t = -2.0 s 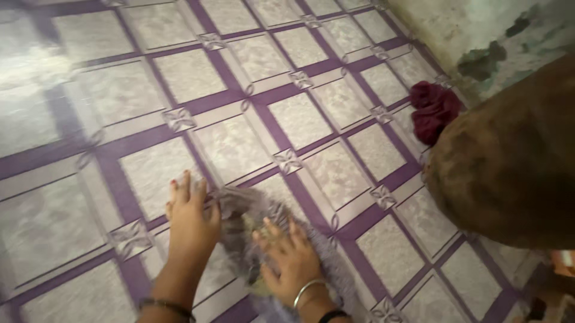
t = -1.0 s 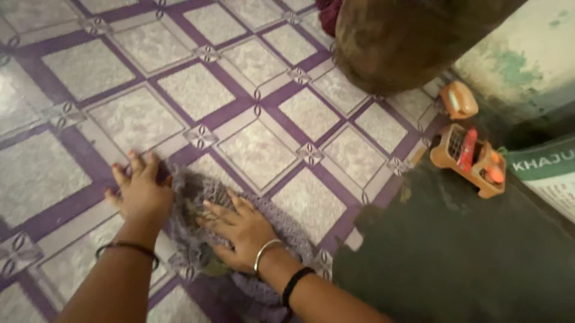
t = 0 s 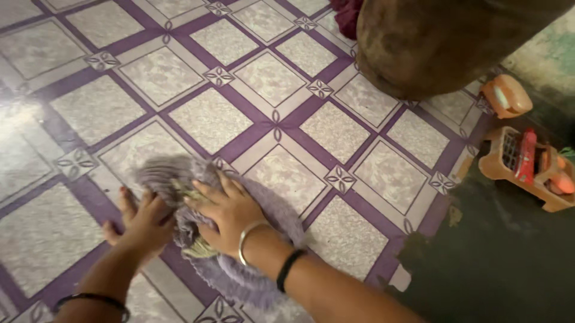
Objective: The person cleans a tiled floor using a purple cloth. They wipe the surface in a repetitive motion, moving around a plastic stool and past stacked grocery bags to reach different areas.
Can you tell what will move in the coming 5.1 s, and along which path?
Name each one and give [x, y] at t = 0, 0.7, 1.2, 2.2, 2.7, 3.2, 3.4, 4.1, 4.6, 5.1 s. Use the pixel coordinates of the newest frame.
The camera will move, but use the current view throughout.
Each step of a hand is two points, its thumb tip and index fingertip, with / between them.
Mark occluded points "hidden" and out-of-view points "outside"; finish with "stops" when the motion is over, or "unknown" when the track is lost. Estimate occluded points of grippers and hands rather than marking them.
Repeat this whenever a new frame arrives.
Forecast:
purple knitted cloth: [225, 229] [296, 122] [279, 283] [260, 244] [326, 143] [205, 197] [199, 158] [196, 219] [148, 230] [262, 207]
left hand: [179, 220]/[173, 199] [173, 233]/[152, 192] [184, 225]/[165, 183] [201, 222]/[183, 188] [119, 260]/[77, 236] [146, 238]/[120, 206] [149, 237]/[122, 204] [102, 259]/[42, 250] [147, 270]/[126, 261] [120, 283]/[74, 279]
right hand: [198, 226]/[184, 198] [288, 109]/[291, 94] [276, 292]/[259, 262] [241, 252]/[223, 222] [311, 133]/[312, 117] [185, 193]/[175, 172] [178, 154]/[169, 135] [178, 226]/[152, 210] [129, 241]/[96, 228] [256, 200]/[234, 190]

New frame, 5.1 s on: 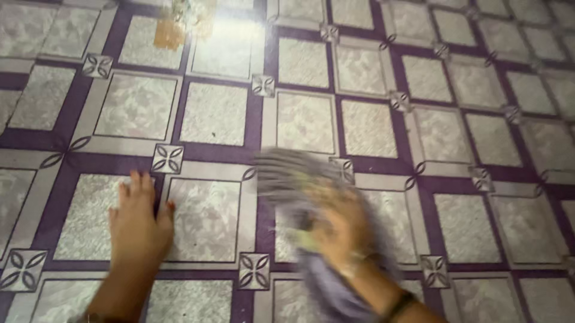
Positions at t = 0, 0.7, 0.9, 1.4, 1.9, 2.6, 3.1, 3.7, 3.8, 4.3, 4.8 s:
purple knitted cloth: [325, 229] [171, 264] [217, 278] [407, 157] [209, 143] [328, 143] [221, 101] [186, 175] [185, 173] [191, 167] [216, 158]
left hand: [169, 202]/[143, 174] [141, 251]/[125, 220] [158, 254]/[129, 221] [142, 175]/[110, 145] [150, 154]/[125, 130] [145, 150]/[118, 126] [142, 151]/[117, 126] [176, 170]/[170, 137] [175, 170]/[170, 139] [179, 161]/[174, 131] [195, 162]/[191, 134]
right hand: [323, 217]/[310, 192] [154, 269]/[147, 238] [199, 301]/[197, 254] [398, 137]/[410, 128] [210, 145]/[191, 120] [316, 139]/[307, 122] [218, 105]/[215, 91] [190, 191]/[173, 161] [187, 189]/[170, 158] [193, 180]/[175, 150] [207, 179]/[193, 148]

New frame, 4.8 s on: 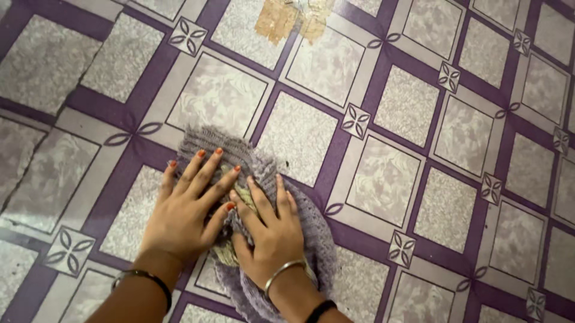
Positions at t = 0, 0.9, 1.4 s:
purple knitted cloth: [256, 224] [194, 211] hidden
left hand: [230, 205]/[236, 168] [168, 187]/[174, 137] unknown
right hand: [236, 233]/[233, 192] [186, 210]/[194, 151] unknown

